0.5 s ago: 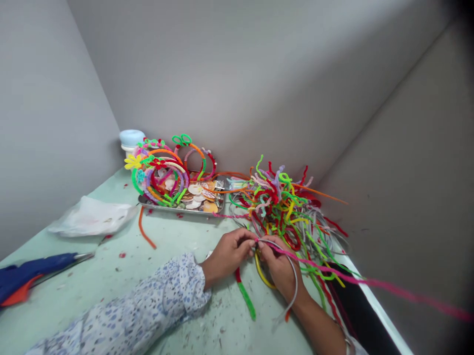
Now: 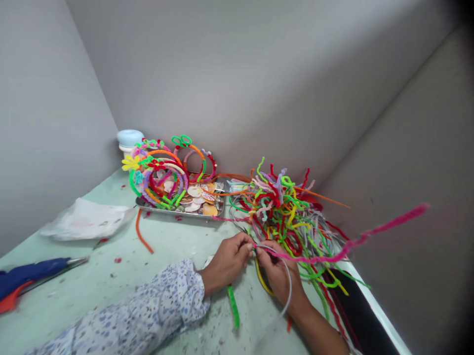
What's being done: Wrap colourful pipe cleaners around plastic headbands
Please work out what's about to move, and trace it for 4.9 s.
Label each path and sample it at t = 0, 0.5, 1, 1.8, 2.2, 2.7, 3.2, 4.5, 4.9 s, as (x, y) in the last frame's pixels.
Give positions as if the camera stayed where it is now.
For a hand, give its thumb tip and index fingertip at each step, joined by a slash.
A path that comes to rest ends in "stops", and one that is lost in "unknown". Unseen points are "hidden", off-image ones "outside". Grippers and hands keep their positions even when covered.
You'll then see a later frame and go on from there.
grey headband partly wrapped in green and red: (256, 246) (256, 248) (259, 250) (261, 250) (262, 251) (261, 249) (259, 248) (262, 257) (258, 247)
long pink pipe cleaner: (341, 254) (289, 216) (278, 224) (262, 271) (260, 294) (313, 224) (332, 238) (349, 257) (315, 242)
left hand: (252, 244)/(254, 251) (258, 247)/(255, 254) (260, 250)/(258, 255) (263, 250)/(258, 256) (263, 251)/(259, 255) (261, 248)/(257, 254) (260, 247)/(255, 257) (263, 261)/(260, 268) (260, 247)/(256, 251)
right hand: (260, 248)/(257, 247) (261, 250)/(257, 248) (262, 249)/(261, 254) (266, 246)/(264, 245) (269, 247)/(264, 248) (273, 242)/(266, 242) (261, 249)/(260, 247) (263, 257)/(258, 250) (261, 253)/(260, 249)

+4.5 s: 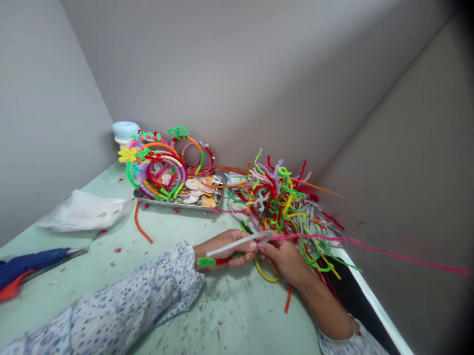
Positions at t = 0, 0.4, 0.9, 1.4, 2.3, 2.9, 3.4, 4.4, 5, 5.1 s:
grey headband partly wrapped in green and red: (258, 244) (255, 235) stops
long pink pipe cleaner: (341, 240) (309, 227) (308, 230) (307, 229) (300, 241) (300, 240) (304, 254) (300, 268) stops
left hand: (260, 246)/(257, 253) (257, 233)/(252, 238) (255, 236)/(255, 244) (254, 234)/(255, 237) (254, 237)/(255, 238) (253, 239)/(255, 239) (254, 239)/(254, 238) (253, 234)/(254, 239) (255, 233)/(251, 243) (256, 234)/(251, 244)

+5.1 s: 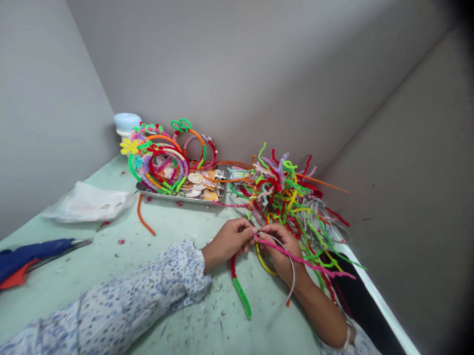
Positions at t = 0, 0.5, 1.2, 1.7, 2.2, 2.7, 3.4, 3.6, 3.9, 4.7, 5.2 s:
long pink pipe cleaner: (304, 262) (315, 257) (327, 264) (327, 296) (327, 305) (321, 306) (295, 299) (297, 300) (280, 299) (271, 285) (268, 291)
left hand: (259, 228)/(254, 238) (257, 231)/(254, 239) (257, 231)/(256, 238) (256, 233)/(255, 239) (255, 234)/(257, 237) (256, 235)/(256, 238) (253, 232)/(255, 235) (252, 231)/(255, 236) (250, 232)/(253, 236) (255, 236)/(254, 238) (256, 235)/(254, 236)

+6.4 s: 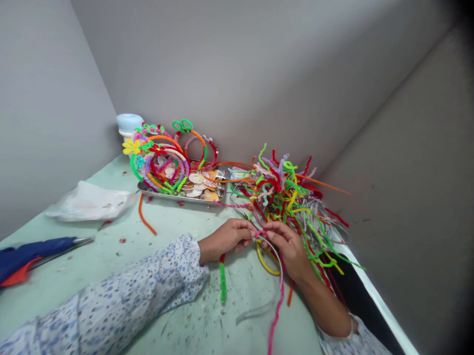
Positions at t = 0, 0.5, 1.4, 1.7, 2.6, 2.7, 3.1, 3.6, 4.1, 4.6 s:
long pink pipe cleaner: (281, 294) (282, 296) (279, 301) (281, 305) (303, 242) (304, 243) (317, 263) (313, 278) (317, 271) (317, 272)
right hand: (268, 232)/(265, 228) (261, 233)/(260, 236) (257, 241)/(256, 245) (257, 241)/(253, 242) (263, 233)/(258, 231) (262, 234)/(257, 233) (261, 235)/(255, 237) (259, 239)/(253, 236) (261, 239)/(256, 235) (261, 238)/(262, 232)

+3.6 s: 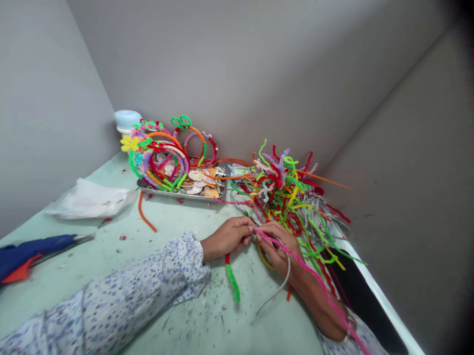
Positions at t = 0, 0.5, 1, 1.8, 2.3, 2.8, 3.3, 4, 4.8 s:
long pink pipe cleaner: (314, 273) (318, 267) (318, 267) (310, 285) (317, 282) (319, 283) (323, 289) (323, 291) (293, 278)
right hand: (259, 235)/(253, 232) (262, 235)/(256, 232) (262, 234)/(262, 228) (264, 232)/(262, 228) (264, 232)/(261, 228) stops

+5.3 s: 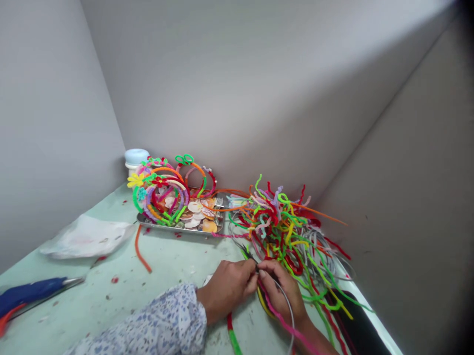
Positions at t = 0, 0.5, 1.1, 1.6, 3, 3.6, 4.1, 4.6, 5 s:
grey headband partly wrapped in green and red: (258, 268) (259, 269) (259, 267) (259, 268) (253, 269) (251, 275) (251, 281) (250, 288) (252, 283)
long pink pipe cleaner: (290, 329) (291, 330) (292, 332) outside outside (306, 329) (270, 323) (269, 335) (288, 348)
left hand: (254, 276)/(252, 277) (253, 276)/(253, 275) (254, 276)/(252, 276) (257, 278)/(255, 276) (254, 272)/(256, 275) (253, 274)/(252, 276) (249, 281)/(249, 282) (249, 287)/(249, 287) (251, 282)/(252, 283)
right hand: (263, 272)/(256, 270) (264, 271)/(257, 270) (264, 271)/(259, 269) (264, 272)/(259, 267) (259, 274)/(255, 270) (261, 277)/(254, 274) (261, 286)/(248, 279) (260, 292)/(247, 284) (262, 273)/(255, 269)

